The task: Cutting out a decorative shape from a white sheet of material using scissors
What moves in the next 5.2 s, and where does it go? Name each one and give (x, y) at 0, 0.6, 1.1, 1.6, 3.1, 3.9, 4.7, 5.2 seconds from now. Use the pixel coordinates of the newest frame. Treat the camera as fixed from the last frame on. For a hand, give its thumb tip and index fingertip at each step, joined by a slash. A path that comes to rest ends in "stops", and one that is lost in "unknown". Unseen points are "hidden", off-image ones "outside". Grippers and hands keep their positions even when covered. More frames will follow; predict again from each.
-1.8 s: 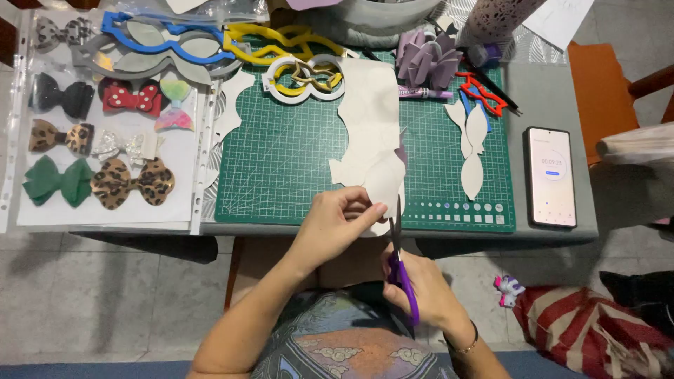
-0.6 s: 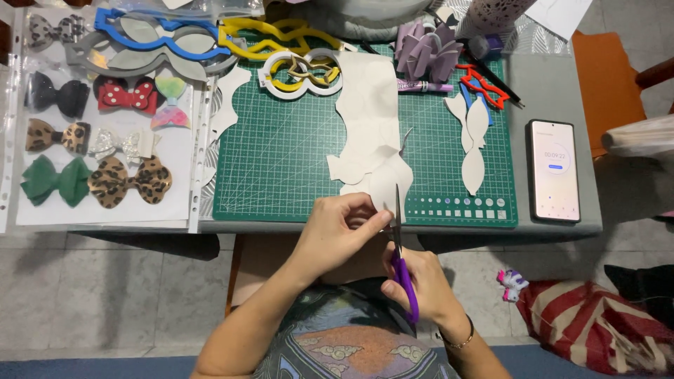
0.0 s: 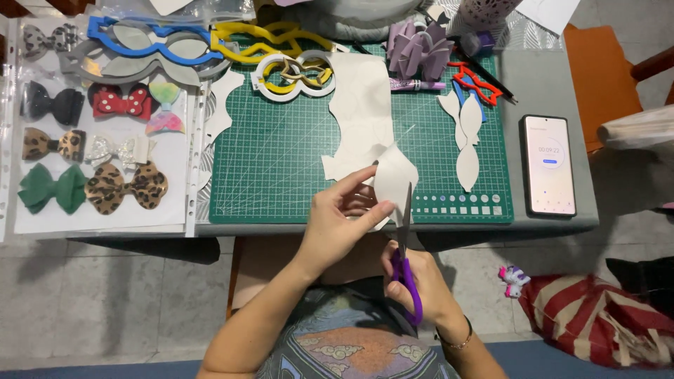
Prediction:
small wavy white sheet: (392, 177) (386, 181) (382, 180) (381, 181) (384, 185) (386, 187) (389, 190) (387, 193)
left hand: (391, 208)/(383, 172) (393, 218)/(369, 165) (391, 220)/(362, 169) (389, 219)/(360, 170) (392, 229)/(374, 169) (392, 226)/(378, 168) (393, 225)/(385, 184) (389, 222)/(385, 180)
right hand: (388, 285)/(394, 280) (390, 283)/(384, 277) (393, 289)/(385, 281) (390, 285)/(388, 285) (400, 290)/(395, 287) (401, 290)/(399, 288) (400, 291)/(398, 293) (397, 295)/(403, 291)

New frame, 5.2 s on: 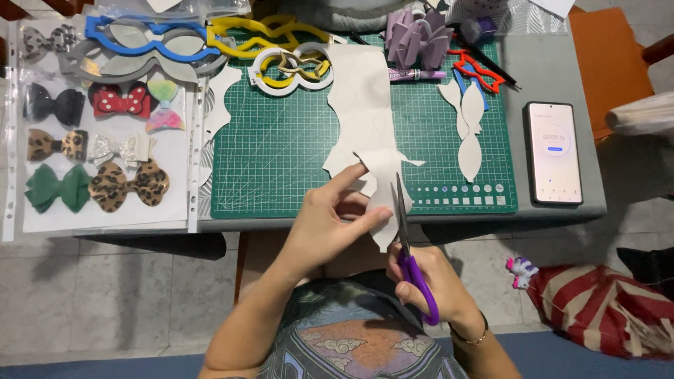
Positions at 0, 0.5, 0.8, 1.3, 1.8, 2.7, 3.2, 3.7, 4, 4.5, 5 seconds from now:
purple-handled scissors: (408, 258) (408, 256) (410, 256) (406, 256) (409, 253) (413, 252) (415, 251) (406, 258) (410, 278) stops
right hand: (396, 286)/(404, 282) (398, 286)/(405, 280) (397, 286)/(408, 283) (399, 288)/(403, 276) (406, 290)/(408, 278) (397, 289)/(419, 276) (399, 285)/(426, 274) (383, 274)/(401, 272) (377, 272)/(391, 274) (376, 269)/(402, 276) (375, 270)/(383, 263)

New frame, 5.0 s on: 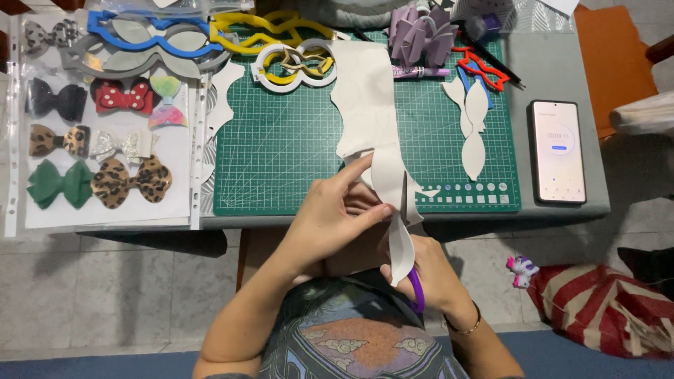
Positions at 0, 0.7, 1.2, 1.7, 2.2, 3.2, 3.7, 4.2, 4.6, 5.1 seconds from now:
purple-handled scissors: (415, 278) (416, 278) (396, 247) (397, 247) (397, 243) (408, 217) (405, 221) (408, 236) (411, 244) (410, 247)
small wavy white sheet: (389, 177) (385, 170) (384, 173) (381, 172) (385, 168) (383, 164) (383, 162) (387, 160) stops
left hand: (390, 213)/(388, 160) (390, 201)/(377, 149) (392, 201)/(370, 148) (391, 201)/(364, 146) (396, 201)/(365, 145) (391, 202)/(366, 140) (382, 200)/(365, 150) (389, 206)/(374, 145) (387, 208)/(376, 147) (393, 212)/(383, 148)
right hand: (378, 268)/(386, 261) (382, 268)/(390, 265) (378, 266)/(386, 259) (379, 263)/(390, 264) (376, 260)/(381, 259) (376, 263)/(388, 270) (381, 279)/(397, 283) (388, 253)/(400, 263) (396, 262)/(405, 266) (390, 265)/(403, 265)

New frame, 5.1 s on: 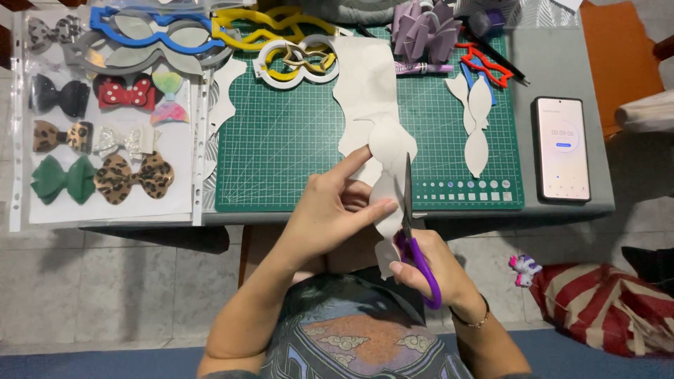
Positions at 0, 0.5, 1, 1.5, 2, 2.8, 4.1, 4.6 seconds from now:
purple-handled scissors: (411, 244) (409, 246) (409, 246) (409, 248) (410, 247) (413, 243) (397, 251) (398, 252)
small wavy white sheet: (392, 158) (394, 158) (398, 158) (403, 164) (405, 167) (412, 171) (403, 187) (405, 185)
left hand: (394, 209)/(384, 144) (383, 201)/(376, 139) (388, 211)/(382, 143) (384, 210)/(387, 151) (388, 217)/(395, 153) (388, 217)/(405, 159) (389, 209)/(381, 213) (392, 210)/(385, 214)
right hand: (391, 262)/(404, 262) (388, 271)/(404, 275) (389, 269)/(403, 267) (389, 274)/(408, 275) (392, 273)/(410, 270) (396, 273)/(413, 264) (375, 268)/(386, 275) (372, 263)/(380, 273)

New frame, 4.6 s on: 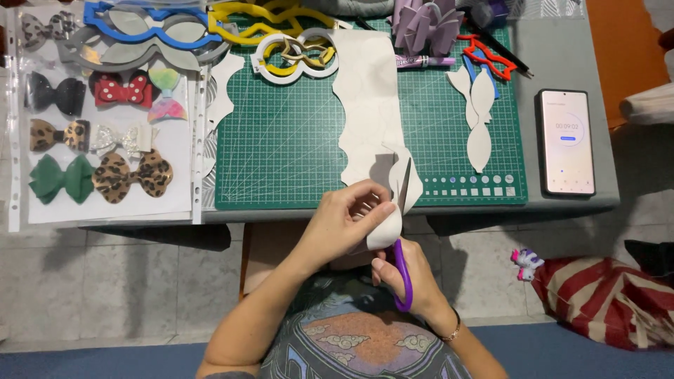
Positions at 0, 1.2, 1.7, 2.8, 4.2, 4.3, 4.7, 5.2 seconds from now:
purple-handled scissors: (399, 248) (399, 231) (408, 235) (399, 210) (541, 145) (558, 106) (509, 129) (427, 185)
small wavy white sheet: (406, 181) (386, 183) (380, 180) (375, 175) stops
white bow-shaped cutout: hidden hidden (342, 208) (342, 207) (471, 174) (489, 142) (469, 130) (475, 124)
left hand: (393, 206)/(386, 211) (373, 196)/(372, 192) (356, 187)/(354, 184) (358, 188)/(355, 183) (349, 196)/(350, 178) (345, 185)/(342, 170) (370, 192)/(351, 162) (367, 190)/(343, 147)
right hand: (373, 260)/(382, 270) (383, 260)/(398, 254) (397, 265)/(415, 263) (390, 236)/(412, 229) (500, 157)/(505, 148) (516, 116)/(525, 115) (463, 133)/(479, 127) (396, 196)/(406, 184)

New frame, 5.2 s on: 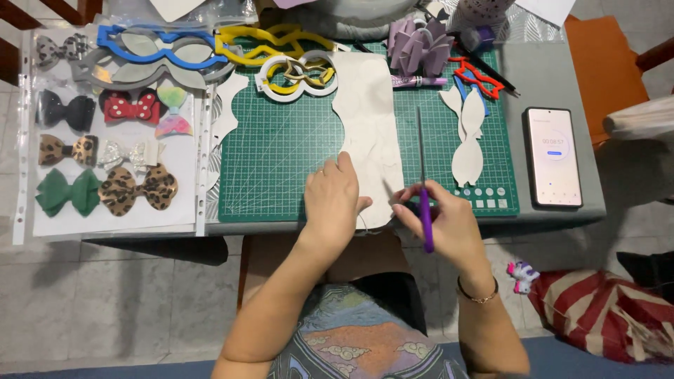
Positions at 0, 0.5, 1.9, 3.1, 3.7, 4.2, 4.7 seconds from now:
purple-handled scissors: (424, 198) (393, 191) (400, 258) (391, 248) (394, 250) (402, 249) (405, 251)
small wavy white sheet: (375, 192) (363, 191) (341, 186) (344, 204) (350, 198) (381, 200) (381, 202)
left hand: (366, 203)/(343, 162) (358, 197)/(341, 161) (365, 184)/(368, 182) (394, 202)/(377, 197) (396, 217)/(375, 192) (376, 207)/(354, 223) (377, 211)/(362, 222)
right hand: (395, 209)/(404, 197) (371, 210)/(383, 199) (382, 286)/(380, 265) (366, 273)/(378, 259) (368, 273)/(381, 270) (385, 283)/(393, 269) (393, 285)/(401, 268)

